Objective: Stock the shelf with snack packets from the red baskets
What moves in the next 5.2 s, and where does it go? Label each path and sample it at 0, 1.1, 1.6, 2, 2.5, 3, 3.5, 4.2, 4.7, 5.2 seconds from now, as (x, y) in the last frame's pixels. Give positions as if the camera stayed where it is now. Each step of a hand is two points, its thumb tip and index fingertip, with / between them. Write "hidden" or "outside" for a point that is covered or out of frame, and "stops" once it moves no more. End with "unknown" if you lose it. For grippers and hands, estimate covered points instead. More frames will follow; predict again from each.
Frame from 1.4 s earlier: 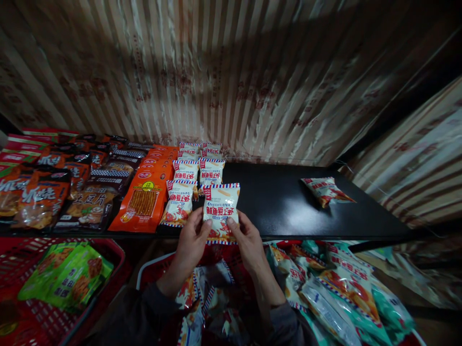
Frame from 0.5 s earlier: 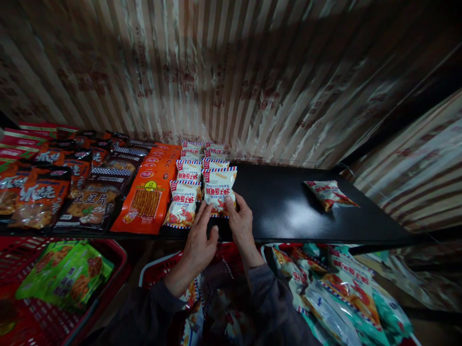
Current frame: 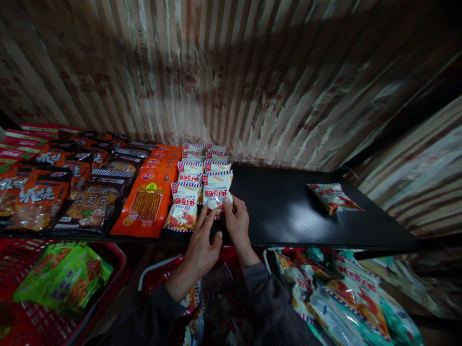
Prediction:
left hand: (218, 233)/(215, 209) (219, 237)/(217, 212) (220, 238)/(217, 214) (219, 237)/(218, 214) (219, 238)/(218, 214) (219, 237)/(217, 216) (218, 242)/(221, 224) (173, 218)/(175, 207) (178, 221)/(177, 207) (179, 218)/(180, 205)
right hand: (227, 200)/(225, 196) (224, 198)/(228, 192) (224, 192)/(229, 184) (223, 191)/(227, 185) (224, 191)/(226, 187) (223, 192)/(225, 187) (237, 226)/(241, 211) (195, 240)/(197, 223) (192, 237)/(192, 221) (191, 238)/(190, 218)

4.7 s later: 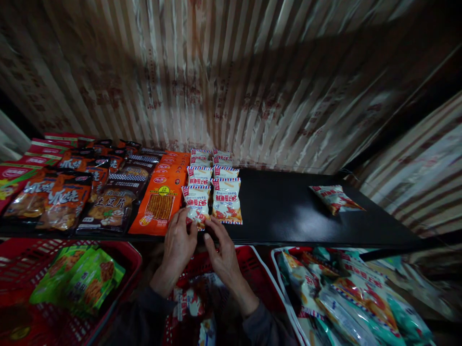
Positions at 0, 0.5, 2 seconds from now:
right hand: (206, 235)/(204, 221) (205, 236)/(203, 218) (234, 223)/(232, 211)

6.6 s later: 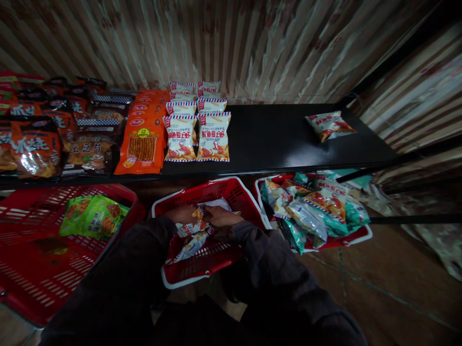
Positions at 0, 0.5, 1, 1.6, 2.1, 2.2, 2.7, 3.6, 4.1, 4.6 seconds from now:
white shrimp snack packet with striped edges: (193, 222) (200, 207) (209, 202) (209, 200) (213, 164) (211, 162) (215, 180) (223, 176) (215, 151) (197, 166)
left hand: (198, 222)/(196, 221) (204, 198)/(203, 198) (209, 183)/(209, 190) (205, 175)/(208, 182) (191, 169)/(203, 156) (192, 167)/(199, 150) (189, 161)/(202, 160) (205, 173)/(198, 177) (184, 162)/(195, 149) (193, 159)/(194, 149)
right hand: (205, 219)/(200, 214) (213, 196)/(210, 199) (218, 181)/(218, 187) (222, 179)/(223, 181) (235, 165)/(236, 171) (234, 166)/(234, 172) (237, 165)/(238, 168) (244, 161)/(244, 168) (233, 165)/(232, 172) unknown

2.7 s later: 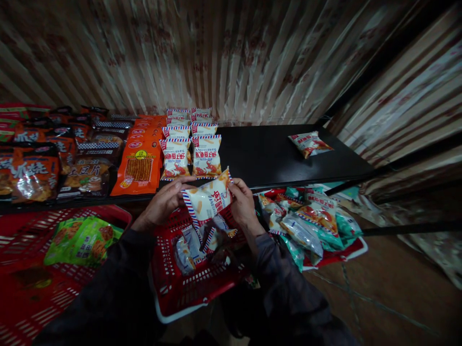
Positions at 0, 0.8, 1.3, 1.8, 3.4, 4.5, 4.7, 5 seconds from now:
white shrimp snack packet with striped edges: (209, 198) (216, 194) (207, 172) (190, 186) (200, 197) (178, 182) (184, 175) (190, 168)
left hand: (183, 182)/(196, 180) (199, 193)/(192, 196) (178, 183)/(189, 170) (187, 180)/(188, 170) (188, 174)/(192, 179) (153, 159)/(164, 162) (161, 162)/(172, 161) (181, 171)/(182, 160)

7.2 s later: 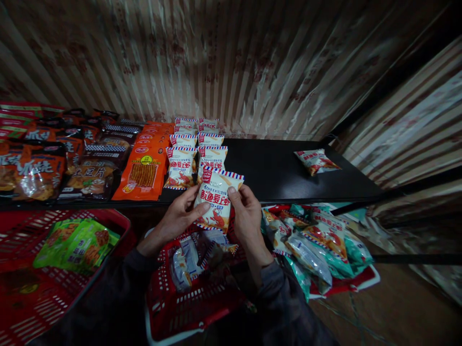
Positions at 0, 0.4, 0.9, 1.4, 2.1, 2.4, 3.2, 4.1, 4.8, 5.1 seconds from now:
white shrimp snack packet with striped edges: (216, 199) (211, 204) (207, 202) (202, 196) (219, 185) (206, 192) (178, 186) (184, 187) (186, 190) (188, 191)
left hand: (211, 204)/(212, 185) (205, 194)/(208, 187) (202, 193)/(204, 186) (192, 184)/(197, 182) (201, 199)/(207, 183) (206, 197)/(199, 172) (165, 176)/(189, 174) (158, 166)/(162, 166) (162, 169)/(164, 173) (164, 170)/(164, 173)
right hand: (230, 189)/(229, 185) (224, 191)/(222, 186) (220, 192)/(218, 187) (209, 202)/(211, 181) (221, 194)/(229, 176) (225, 207)/(224, 180) (211, 194)/(210, 195) (216, 192)/(217, 188) (220, 192)/(219, 188) (222, 192)/(222, 187)

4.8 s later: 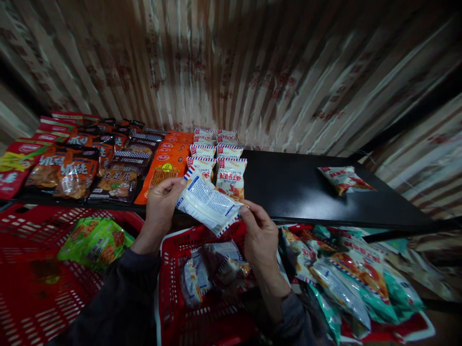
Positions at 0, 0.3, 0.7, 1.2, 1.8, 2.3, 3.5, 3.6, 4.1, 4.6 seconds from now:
white shrimp snack packet with striped edges: (208, 202) (209, 204) (203, 199) (215, 190) (209, 193) (212, 190) (233, 199) (238, 193) (232, 201) (231, 204)
left hand: (188, 180)/(187, 183) (189, 181)/(188, 184) (180, 178)/(180, 182) (188, 178)/(189, 176) (180, 178)/(182, 181) (181, 178)/(184, 181) (205, 186)/(207, 192) (208, 191)/(209, 193) (224, 204)/(222, 197) (228, 208)/(226, 198)
right hand: (241, 207)/(240, 203) (245, 207)/(243, 201) (222, 215)/(224, 219) (232, 209)/(234, 214) (227, 212)/(230, 216) (233, 212)/(245, 200) (233, 216)/(247, 192) (242, 210)/(252, 190) (242, 205)/(238, 195) (242, 208)/(237, 197)

